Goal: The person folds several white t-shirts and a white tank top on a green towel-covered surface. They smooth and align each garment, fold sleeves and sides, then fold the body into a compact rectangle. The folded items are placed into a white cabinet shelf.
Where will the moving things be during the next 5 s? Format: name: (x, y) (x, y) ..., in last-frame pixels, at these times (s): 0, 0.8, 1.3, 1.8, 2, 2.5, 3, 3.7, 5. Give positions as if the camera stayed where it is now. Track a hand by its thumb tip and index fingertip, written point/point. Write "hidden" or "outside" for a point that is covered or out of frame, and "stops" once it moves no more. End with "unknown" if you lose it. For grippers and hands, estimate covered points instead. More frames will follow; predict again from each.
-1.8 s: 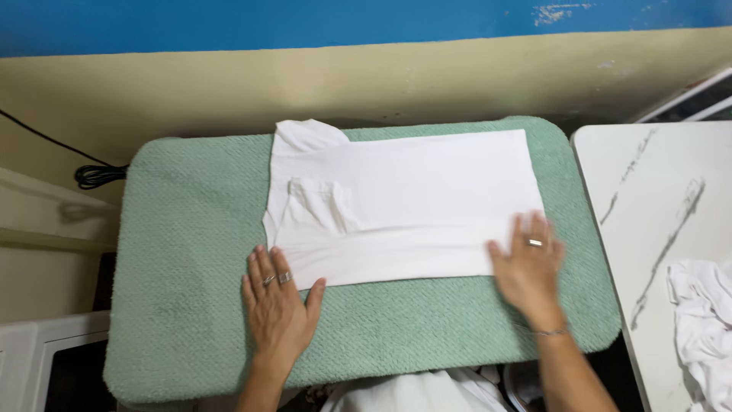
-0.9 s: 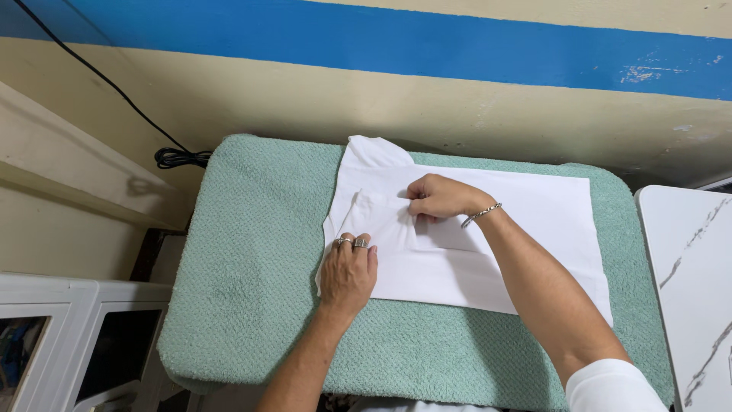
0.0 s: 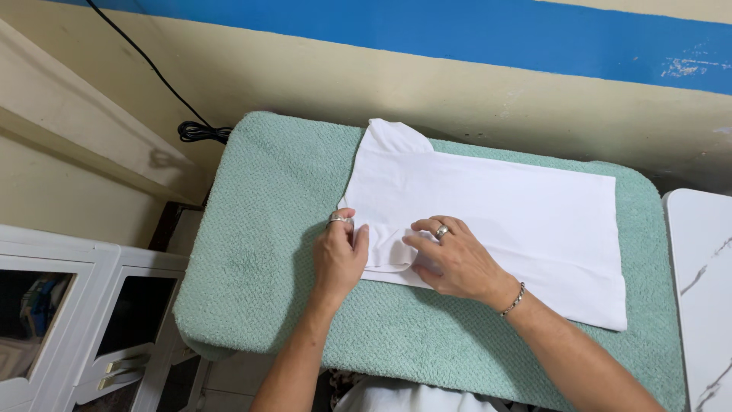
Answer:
white t-shirt: (486, 229) (489, 232) (470, 233) (475, 254) (476, 253) (479, 257) (494, 257) (484, 258) (480, 258)
left hand: (358, 227)/(353, 218) (376, 223)/(358, 193) (372, 134)/(368, 131) (355, 218)/(349, 214) (356, 226)/(347, 223) (363, 239)/(354, 233) (368, 227)/(361, 219) (360, 221)/(351, 208) (351, 193)/(353, 183)
right hand: (419, 270)/(408, 243) (480, 248)/(485, 214) (595, 196)/(602, 189) (610, 269)/(610, 256) (610, 274)/(608, 263) (617, 274)/(614, 264) (410, 215)/(422, 193) (418, 224)/(422, 208) (367, 245)/(367, 213)

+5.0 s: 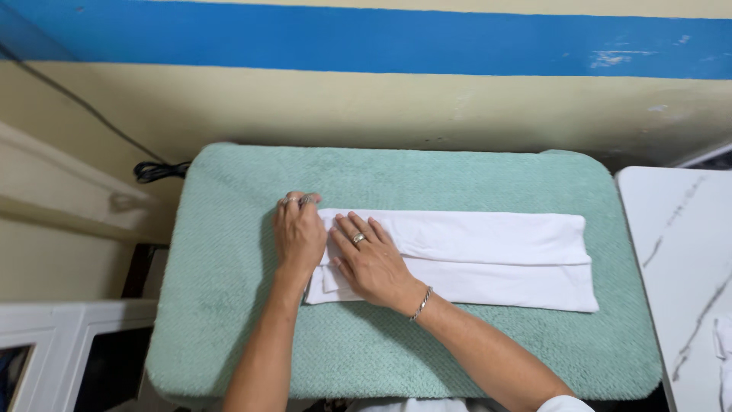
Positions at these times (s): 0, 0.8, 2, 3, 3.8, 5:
white t-shirt: (448, 257) (437, 250) (382, 254) (429, 228) (429, 240) (427, 241)
left hand: (317, 210)/(318, 199) (407, 246)/(395, 210) (329, 241)/(308, 215) (445, 166)/(443, 159) (385, 299)/(372, 292) (383, 181)/(371, 168)
right hand: (338, 260)/(334, 228) (561, 246)/(592, 236) (448, 267)/(448, 258) (464, 234)/(468, 231) (477, 297)/(484, 287) (456, 180)/(461, 165)

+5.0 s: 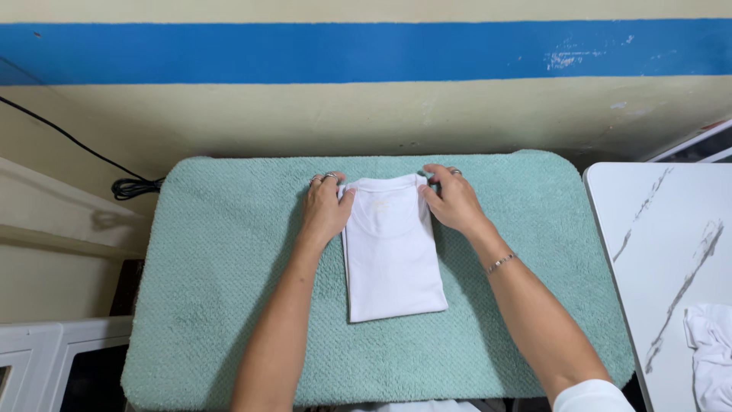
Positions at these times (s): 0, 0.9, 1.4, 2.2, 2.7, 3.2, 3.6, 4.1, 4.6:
white t-shirt: (391, 248) (383, 237) (382, 247) (94, 210) (110, 192) (189, 210) stops
left hand: (352, 190)/(341, 178) (347, 204)/(336, 190) (356, 218)/(346, 214) (94, 173)/(89, 171) (205, 211)/(178, 187) (358, 258)/(354, 233) (633, 320)/(646, 305) (721, 385)/(718, 363) (674, 260)/(683, 274)
right hand: (423, 187)/(428, 172) (409, 215)/(418, 199) (412, 205)/(421, 206) (190, 174)/(199, 169) (227, 175)/(229, 159) (367, 253)/(367, 228) (674, 330)/(683, 321) outside outside

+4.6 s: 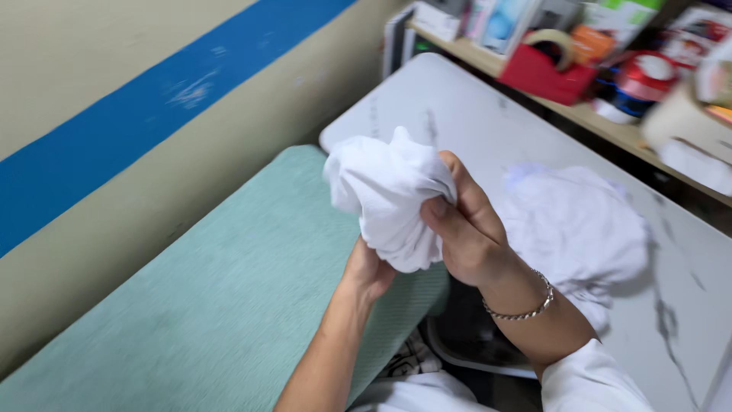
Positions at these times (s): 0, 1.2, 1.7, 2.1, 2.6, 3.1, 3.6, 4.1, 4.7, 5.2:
white tank top: (389, 200) (213, 357) (199, 369) (194, 392) outside outside outside outside outside (151, 401)
left hand: (377, 204)/(405, 198) outside outside outside outside outside outside outside/(173, 408) outside/(173, 390) outside
right hand: (430, 198)/(417, 165) outside (232, 384)/(238, 390) (237, 359)/(229, 345) outside/(194, 387) (213, 395)/(199, 384) (233, 370)/(229, 366) (212, 363)/(205, 349) (212, 356)/(193, 373) (277, 222)/(265, 246)

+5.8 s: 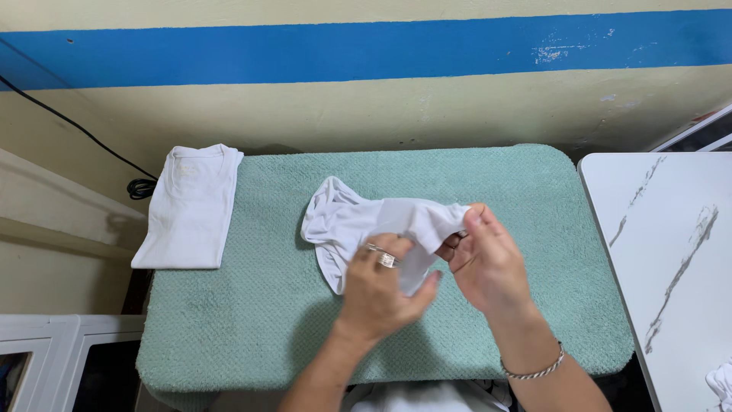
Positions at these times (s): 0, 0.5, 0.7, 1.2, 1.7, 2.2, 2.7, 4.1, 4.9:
white tank top: (377, 229) (400, 239) (391, 231) (389, 228) (316, 169) (382, 249) (429, 261) (415, 269) (419, 269)
left hand: (429, 270)/(406, 246) (387, 221)/(395, 224) (333, 222)/(331, 213) (388, 218)/(377, 202) (146, 171)/(139, 160) (396, 376)/(409, 357) (371, 269)/(362, 258) (293, 204)/(289, 206) (369, 191)/(360, 196)
right hand: (479, 217)/(463, 222) (429, 238)/(435, 232) (471, 214)/(486, 219) (397, 229)/(395, 217) (446, 82)/(446, 76) (510, 173)/(494, 166) (548, 203)/(550, 196) (527, 213)/(538, 214) (531, 190)/(529, 196)

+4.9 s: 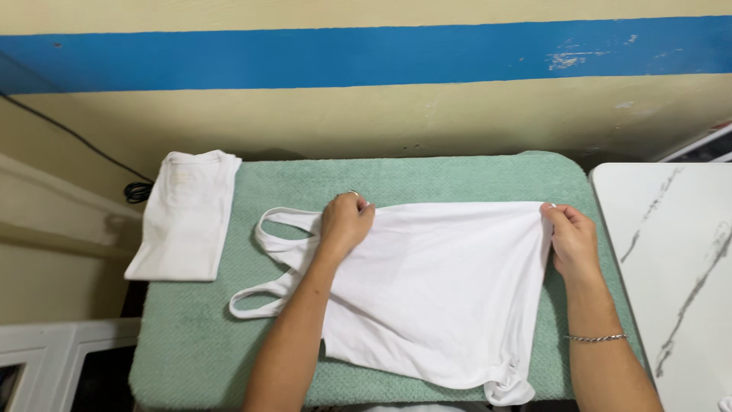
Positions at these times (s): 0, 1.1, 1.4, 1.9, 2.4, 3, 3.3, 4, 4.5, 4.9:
white tank top: (423, 286) (416, 242) (422, 242) (410, 242) (414, 241) (412, 239) (410, 239) (416, 239) (416, 239) (417, 246)
left hand: (373, 203)/(363, 208) (270, 292)/(255, 275) (253, 281)/(248, 264) (247, 266)/(248, 254) (261, 254)/(257, 245) (253, 253)/(250, 240) (260, 259)/(258, 243) (329, 301)/(325, 287) (249, 291)/(246, 285) (273, 301)/(262, 294)
right hand: (545, 205)/(542, 211) (525, 307)/(536, 296) (554, 288)/(554, 286) (361, 343)/(363, 328) (346, 346)/(361, 332) (345, 343)/(360, 334) (347, 343)/(358, 331) (344, 351)/(349, 330) (340, 357)/(345, 329) (366, 370)/(363, 343)

